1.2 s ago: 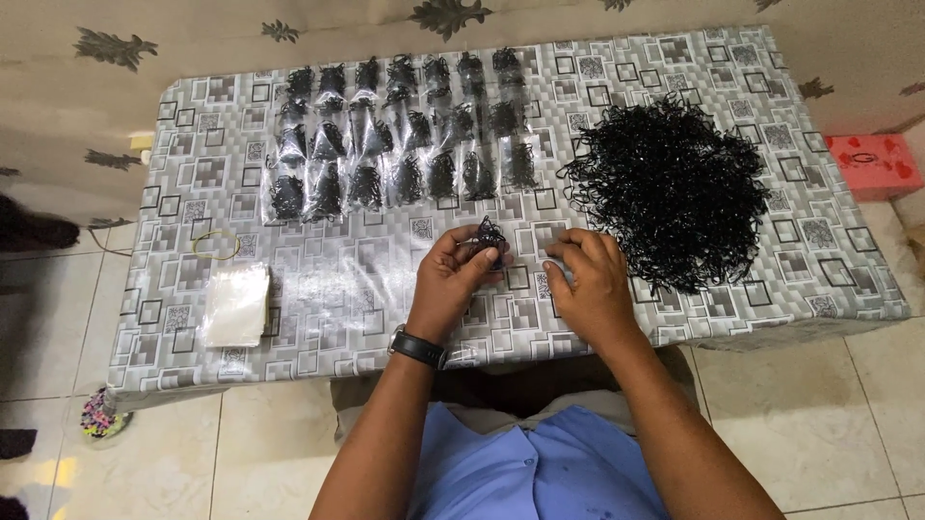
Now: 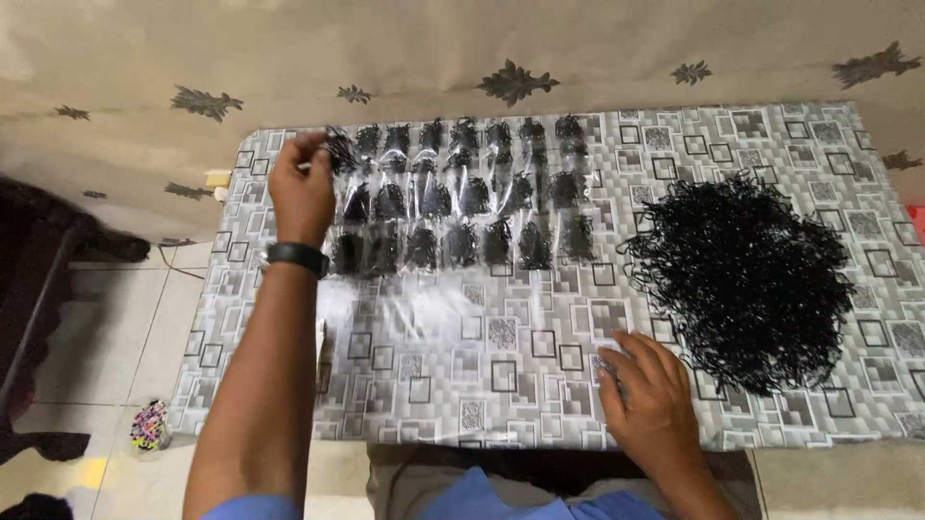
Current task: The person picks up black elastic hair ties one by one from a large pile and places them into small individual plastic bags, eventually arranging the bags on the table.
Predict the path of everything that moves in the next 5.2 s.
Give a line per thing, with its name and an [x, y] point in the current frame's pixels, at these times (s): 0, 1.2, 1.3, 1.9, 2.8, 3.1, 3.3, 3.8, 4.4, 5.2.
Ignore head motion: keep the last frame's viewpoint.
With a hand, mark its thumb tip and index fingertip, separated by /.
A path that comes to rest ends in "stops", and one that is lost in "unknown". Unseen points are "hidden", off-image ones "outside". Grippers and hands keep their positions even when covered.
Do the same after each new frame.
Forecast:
small clear bag of black hair ties: [335, 150] [361, 154] stops
left hand: [323, 155]/[326, 139] [343, 165]/[351, 158] [345, 163]/[351, 159] [364, 178]/[364, 163] [457, 346]/[460, 333] stops
right hand: [604, 377]/[602, 353] [603, 373]/[601, 350] [602, 372]/[601, 349] [597, 361]/[598, 330] [618, 268]/[625, 247] [707, 260]/[698, 253] [741, 246]/[739, 234] [742, 306]/[739, 284] [731, 325]/[761, 294] [712, 288]/[714, 275]

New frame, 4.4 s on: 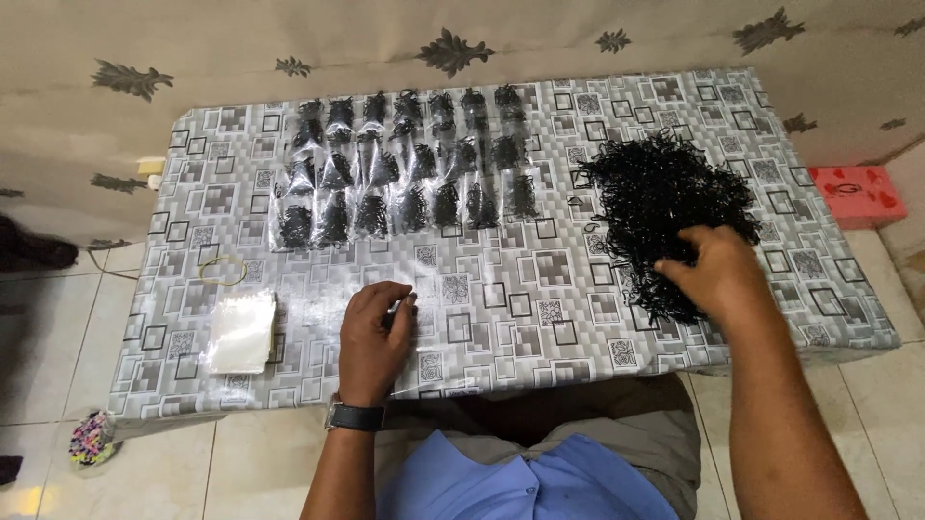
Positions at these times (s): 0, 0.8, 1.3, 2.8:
left hand: [408, 302]/[410, 291] [407, 302]/[410, 295] [407, 303]/[410, 293] [250, 338]/[249, 327]
right hand: [658, 262]/[682, 235] [642, 236]/[643, 224] [696, 217]/[688, 202] [612, 298]/[597, 272]

